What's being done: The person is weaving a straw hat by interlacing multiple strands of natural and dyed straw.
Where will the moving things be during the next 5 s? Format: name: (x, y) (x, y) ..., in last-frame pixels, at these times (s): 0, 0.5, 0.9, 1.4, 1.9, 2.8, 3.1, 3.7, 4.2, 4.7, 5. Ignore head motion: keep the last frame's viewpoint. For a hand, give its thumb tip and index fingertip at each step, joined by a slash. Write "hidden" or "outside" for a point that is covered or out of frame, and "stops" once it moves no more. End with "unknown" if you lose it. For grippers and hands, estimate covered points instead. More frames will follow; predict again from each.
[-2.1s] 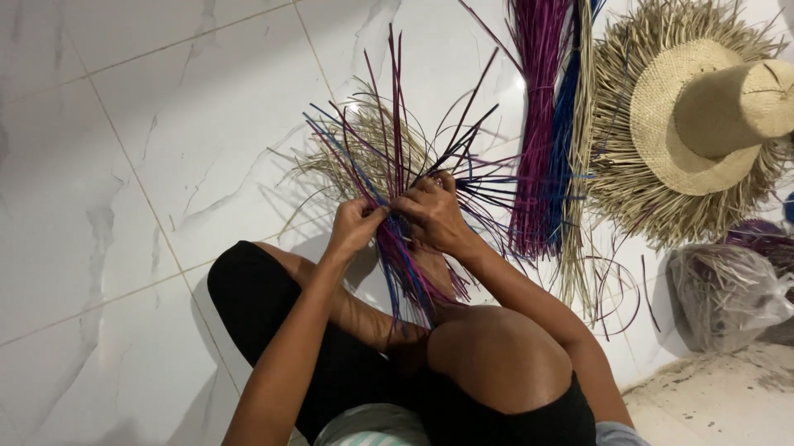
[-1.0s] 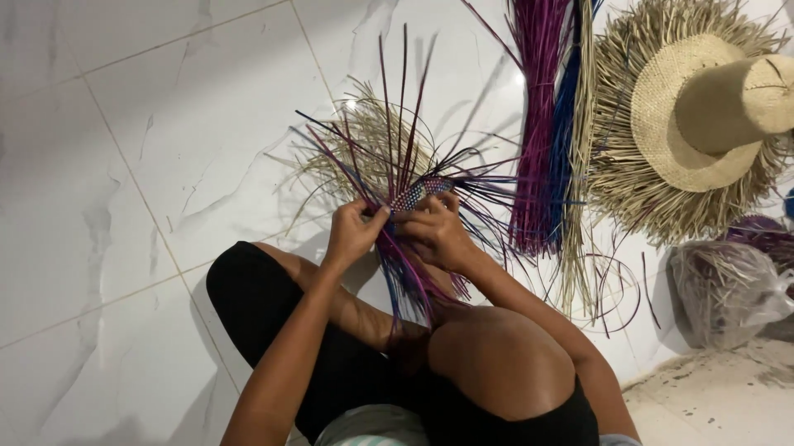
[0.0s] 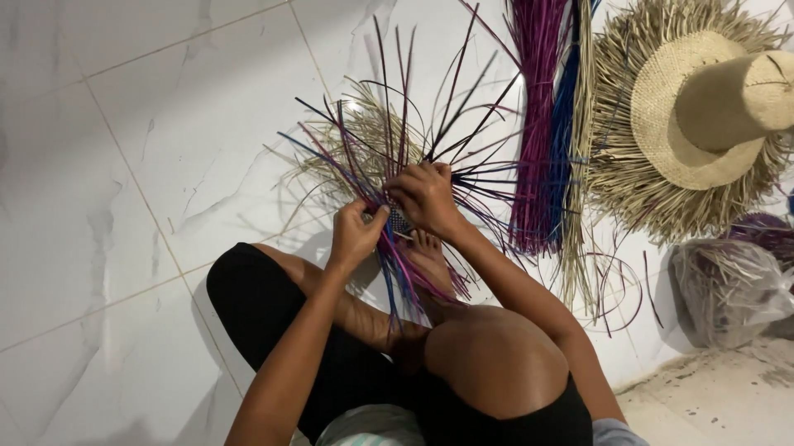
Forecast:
partly woven hat of purple, blue and natural straw: (395, 198) (394, 196) (394, 196) (402, 196) (407, 197) (398, 200) (409, 202) (425, 198) (423, 189) (410, 185) (407, 184)
left hand: (382, 212)/(381, 221) (383, 211)/(377, 223) (390, 211)/(382, 222) (397, 205)/(389, 214) (397, 216)/(389, 210) (404, 199)/(390, 222) (409, 197)/(386, 226) (409, 219)/(406, 211) (409, 207)/(407, 200) (409, 201)/(406, 196) (408, 198)/(409, 193)
right hand: (389, 192)/(390, 191) (390, 204)/(392, 199) (390, 206)/(401, 197) (399, 235)/(401, 233) (411, 218)/(406, 212) (402, 218)/(402, 218) (415, 221)/(415, 227) (427, 220)/(428, 222) (425, 208)/(421, 213) (406, 204)/(417, 190) (398, 200)/(416, 191)

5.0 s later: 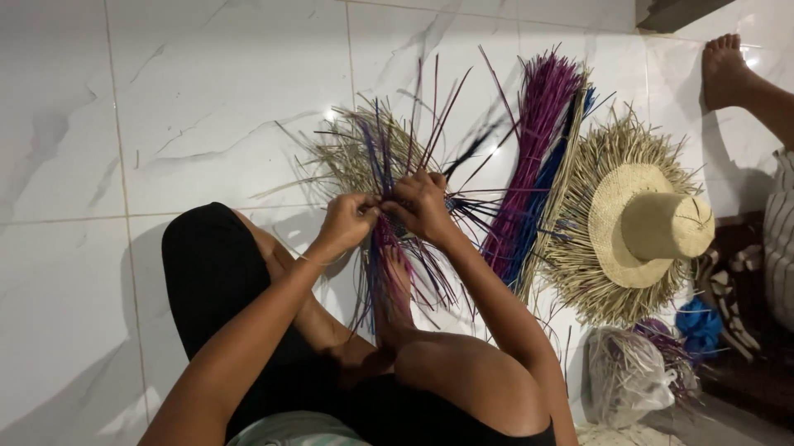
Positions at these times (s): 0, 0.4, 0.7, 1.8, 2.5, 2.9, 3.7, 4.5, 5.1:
left hand: (381, 212)/(381, 208) (381, 215)/(381, 209) (378, 209)/(374, 206) (383, 209)/(385, 206) (390, 210)/(386, 206) (391, 216)/(390, 209) (392, 213)/(387, 216) (396, 219)/(383, 226) (394, 218)/(393, 220)
right hand: (379, 209)/(396, 206) (390, 207)/(397, 205) (382, 204)/(397, 204) (396, 221)/(397, 219) (401, 221)/(398, 222) (401, 207)/(402, 203) (399, 206)/(407, 203) (398, 210)/(400, 211) (404, 213)/(407, 210)

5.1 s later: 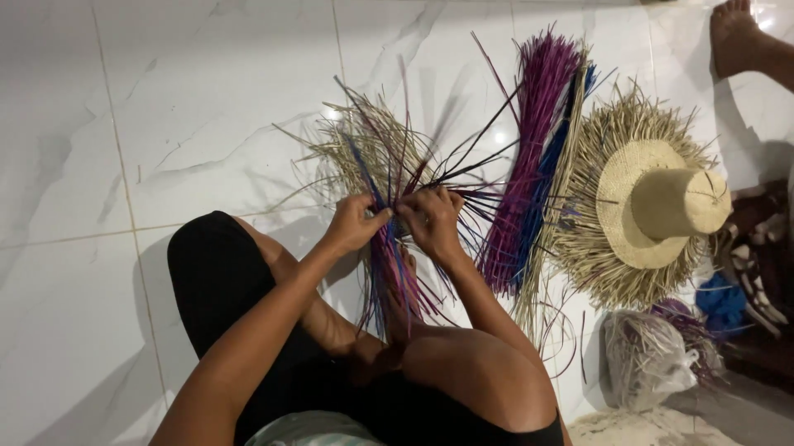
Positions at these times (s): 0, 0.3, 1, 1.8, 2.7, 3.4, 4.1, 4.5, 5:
left hand: (388, 214)/(387, 216) (391, 213)/(388, 217) (401, 212)/(390, 227) (397, 215)/(388, 227) (379, 234)/(369, 227) (373, 232)/(372, 225) (369, 221)/(368, 217) (367, 217)/(369, 215) (369, 223)/(371, 220)
right hand: (397, 209)/(400, 205) (391, 213)/(405, 208) (392, 244)/(392, 241) (399, 221)/(399, 217) (398, 235)/(397, 242) (398, 230)/(396, 236) (372, 211)/(381, 210) (371, 217)/(384, 212) (380, 230)/(384, 223)

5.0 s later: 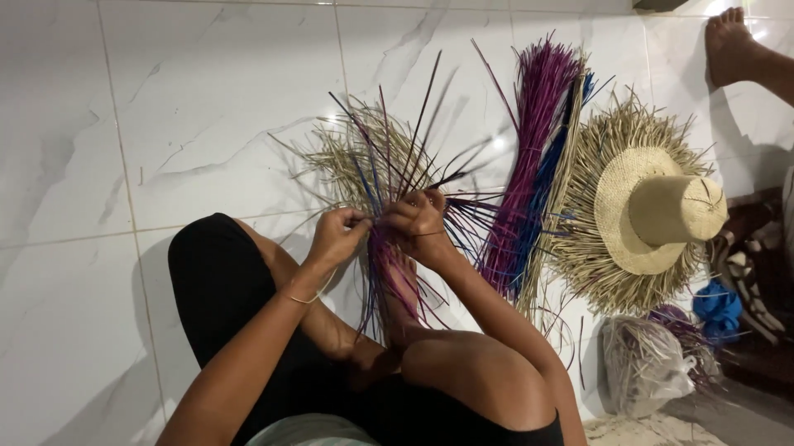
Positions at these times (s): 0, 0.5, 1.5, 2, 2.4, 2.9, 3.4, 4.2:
right hand: (381, 231)/(385, 224) (368, 208)/(388, 207) (388, 218)/(388, 218) (388, 226)/(392, 218) (393, 225)/(391, 227) (389, 215)/(404, 216) (392, 234)/(391, 231) (398, 230)/(391, 230)

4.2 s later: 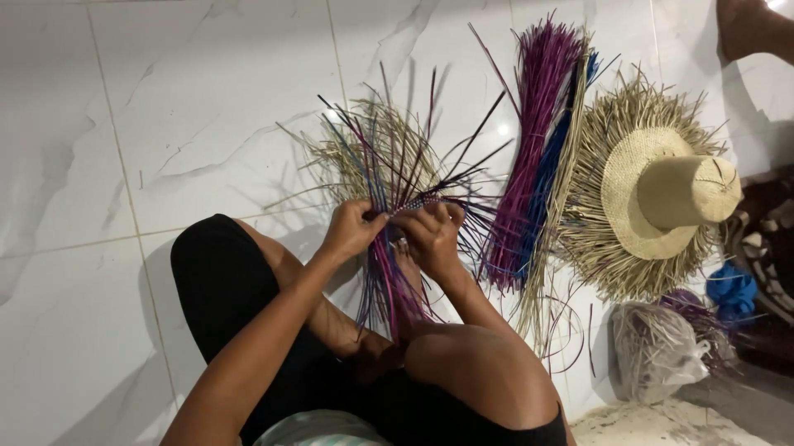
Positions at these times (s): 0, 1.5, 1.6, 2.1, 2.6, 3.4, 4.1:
left hand: (385, 215)/(381, 222) (396, 209)/(381, 228) (397, 212)/(379, 228) (375, 231)/(366, 224) (374, 226)/(373, 219) (369, 213)/(371, 206) (368, 207)/(360, 205)
right hand: (398, 225)/(391, 225) (390, 238)/(390, 227) (408, 217)/(404, 232) (396, 229)/(395, 239) (398, 227)/(394, 234) (370, 207)/(380, 201) (376, 202)/(388, 202)

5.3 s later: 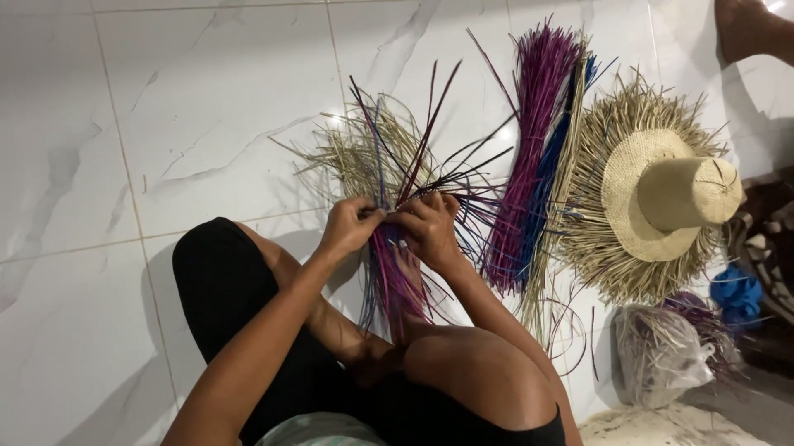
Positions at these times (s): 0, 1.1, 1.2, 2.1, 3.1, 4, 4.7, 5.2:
left hand: (384, 212)/(380, 208) (389, 216)/(386, 215) (388, 216)/(383, 217) (392, 214)/(374, 225) (396, 215)/(382, 218) (378, 228)/(369, 221) stops
right hand: (395, 224)/(392, 223) (398, 203)/(399, 204) (397, 201)/(398, 197) (394, 208)/(404, 199) (398, 211)/(397, 209) (393, 222)/(393, 229) (402, 220)/(395, 228) (370, 219)/(383, 213)

